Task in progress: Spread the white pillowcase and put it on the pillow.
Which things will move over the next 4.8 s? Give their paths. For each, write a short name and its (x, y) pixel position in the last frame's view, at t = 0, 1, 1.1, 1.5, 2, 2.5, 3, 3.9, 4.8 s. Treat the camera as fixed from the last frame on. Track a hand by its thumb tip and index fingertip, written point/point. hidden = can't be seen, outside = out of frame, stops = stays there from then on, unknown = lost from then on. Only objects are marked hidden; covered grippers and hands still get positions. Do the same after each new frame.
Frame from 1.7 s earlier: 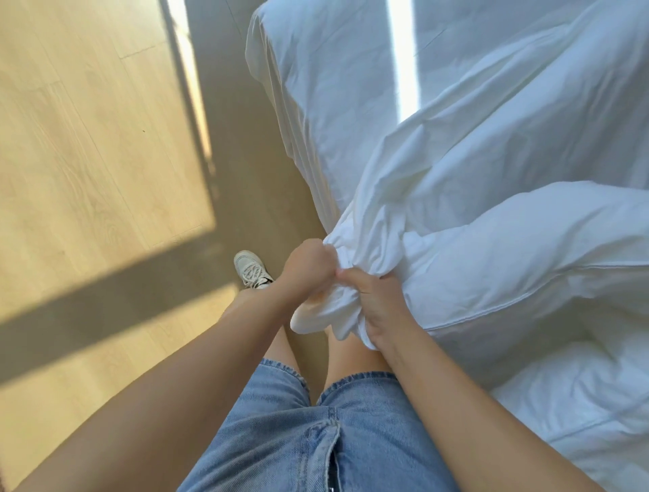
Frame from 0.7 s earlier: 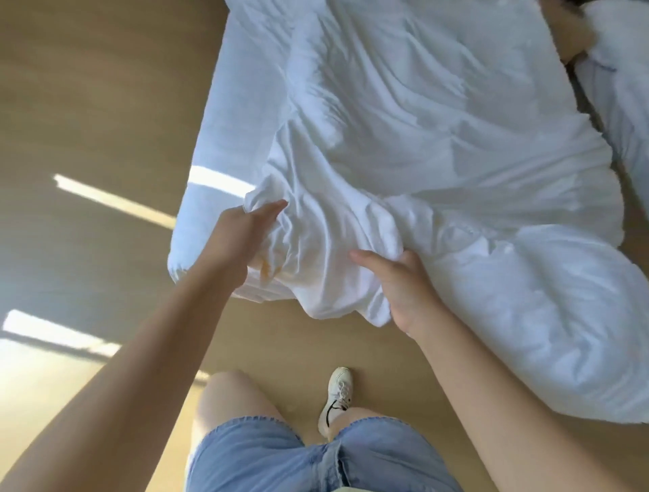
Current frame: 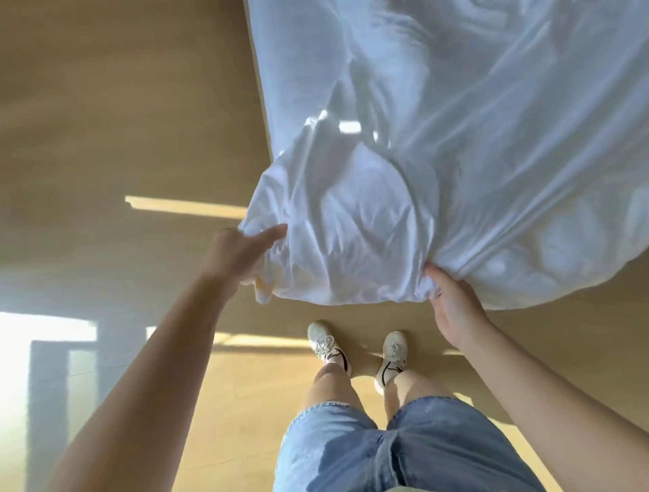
white duvet in cover: (446, 142) (430, 228) (449, 224) (538, 194) (636, 156) (629, 149) (618, 160) (435, 97) (435, 97)
left hand: (287, 226)/(271, 244) (414, 307)/(411, 267) (458, 286)/(452, 264) (613, 241)/(577, 235) outside outside (606, 223)/(617, 191) (501, 304)/(480, 290) (162, 314)/(161, 323)
right hand: (420, 265)/(418, 267) (435, 296)/(431, 294) (477, 276)/(467, 271) (597, 305)/(577, 290) outside outside outside/(645, 218) (538, 252)/(527, 249) (219, 226)/(232, 231)

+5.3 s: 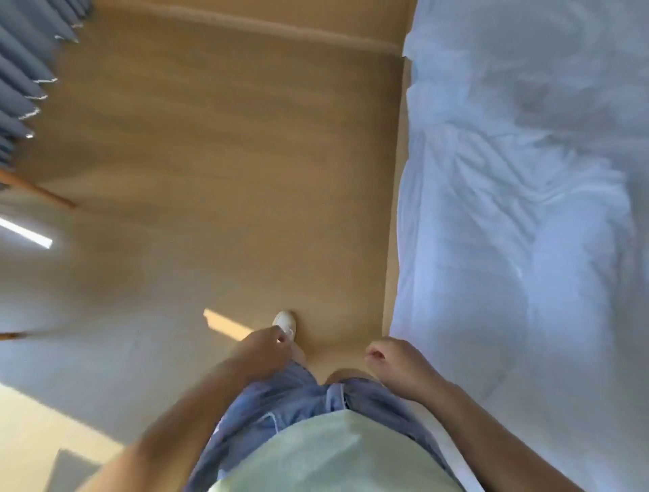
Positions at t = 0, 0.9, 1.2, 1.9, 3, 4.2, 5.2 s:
white duvet in cover: (548, 264) (548, 264) (548, 264) (501, 57) (510, 49) (495, 72) (485, 87)
left hand: (289, 345)/(283, 341) (434, 18)/(425, 28) (445, 13)/(441, 20) (448, 38)/(439, 44) (433, 40)/(429, 41) (448, 40)/(447, 34) (431, 34)/(432, 37)
right hand: (372, 358)/(379, 373) (457, 41)/(451, 48) (449, 18)/(459, 37) (432, 31)/(444, 46) (455, 55)/(460, 42) (436, 73)/(436, 71) (433, 61)/(423, 62)

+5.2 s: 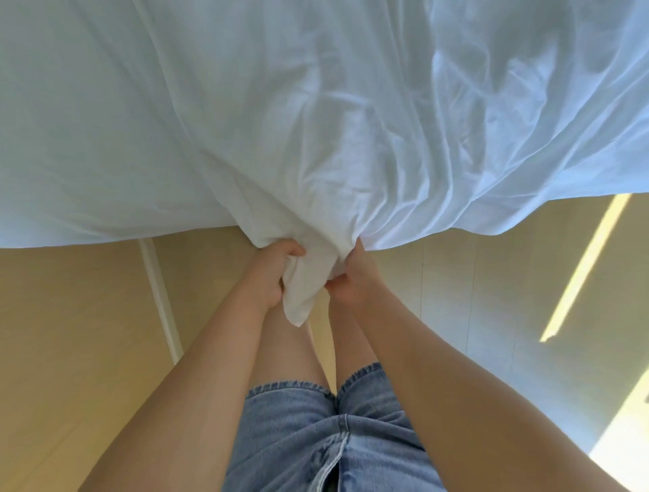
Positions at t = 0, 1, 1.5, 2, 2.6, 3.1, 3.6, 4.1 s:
white duvet in cover: (396, 117) (383, 112) (188, 93) outside outside outside outside outside
left hand: (305, 253)/(308, 248) (283, 203)/(284, 206) (131, 228)/(131, 210) outside outside outside outside outside
right hand: (339, 227)/(327, 238) (408, 215)/(410, 223) (183, 268)/(189, 219) outside outside outside outside outside

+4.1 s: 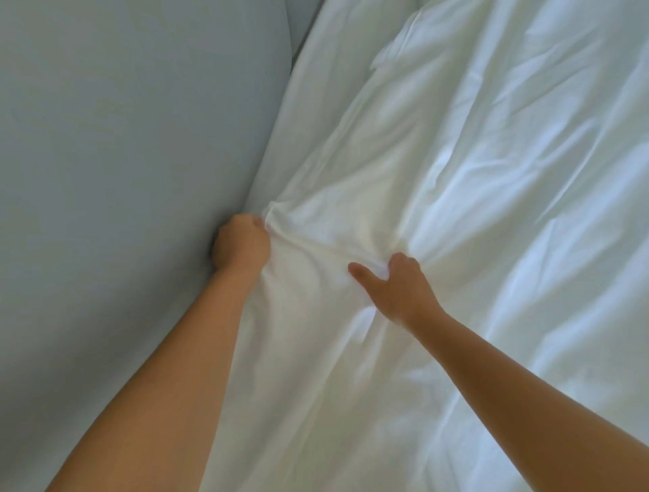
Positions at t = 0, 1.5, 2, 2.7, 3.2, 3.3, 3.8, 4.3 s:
white duvet in cover: (456, 243) (482, 251) (574, 298) outside outside outside outside outside
left hand: (249, 219)/(246, 232) (408, 315)/(371, 299) (582, 397)/(557, 400) outside outside outside outside outside
right hand: (351, 264)/(385, 262) (429, 312)/(457, 320) (629, 425)/(625, 438) outside outside outside outside outside

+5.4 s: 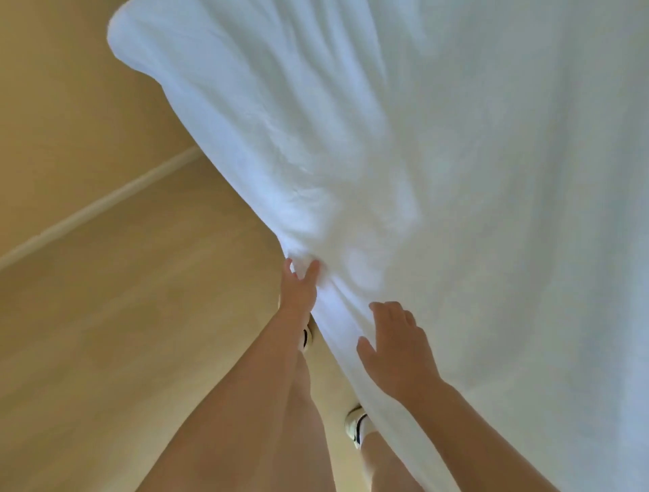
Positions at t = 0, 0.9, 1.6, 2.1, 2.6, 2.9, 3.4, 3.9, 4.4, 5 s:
white duvet in cover: (446, 203) (308, 120) (278, 73) (264, 56) (272, 50) (255, 41) (268, 54) (335, 134) (419, 245) (529, 363)
left hand: (318, 261)/(305, 259) (221, 174)/(239, 185) (190, 94)/(179, 125) (142, 50)/(160, 63) outside/(186, 21) outside (192, 9)/outside (309, 211)/(266, 203) (351, 338)/(355, 339) (424, 452)/(422, 438)
right hand: (361, 327)/(367, 298) (274, 205)/(280, 181) (230, 133)/(234, 110) (202, 81)/(202, 47) outside outside (251, 72)/(269, 49) (306, 207)/(333, 172) (389, 404)/(406, 355) outside

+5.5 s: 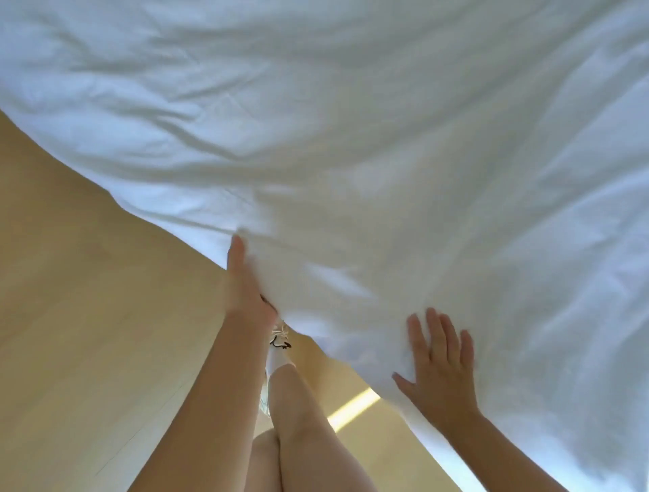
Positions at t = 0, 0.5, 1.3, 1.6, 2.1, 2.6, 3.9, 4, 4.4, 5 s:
white duvet in cover: (385, 183) (469, 251) (412, 264) (388, 263) (401, 268) (429, 292) (579, 428) (585, 437) (590, 438) (611, 463)
left hand: (246, 233)/(272, 236) (302, 264)/(324, 257) (311, 342)/(313, 323) (297, 360)/(289, 363) (329, 404)/(328, 420) (321, 340)/(339, 339) outside/(479, 470) outside outside outside
right hand: (399, 383)/(417, 318) (497, 423)/(480, 409) (397, 456)/(389, 420) (398, 457)/(404, 442) (444, 479)/outside (416, 440)/(421, 433) outside outside outside outside

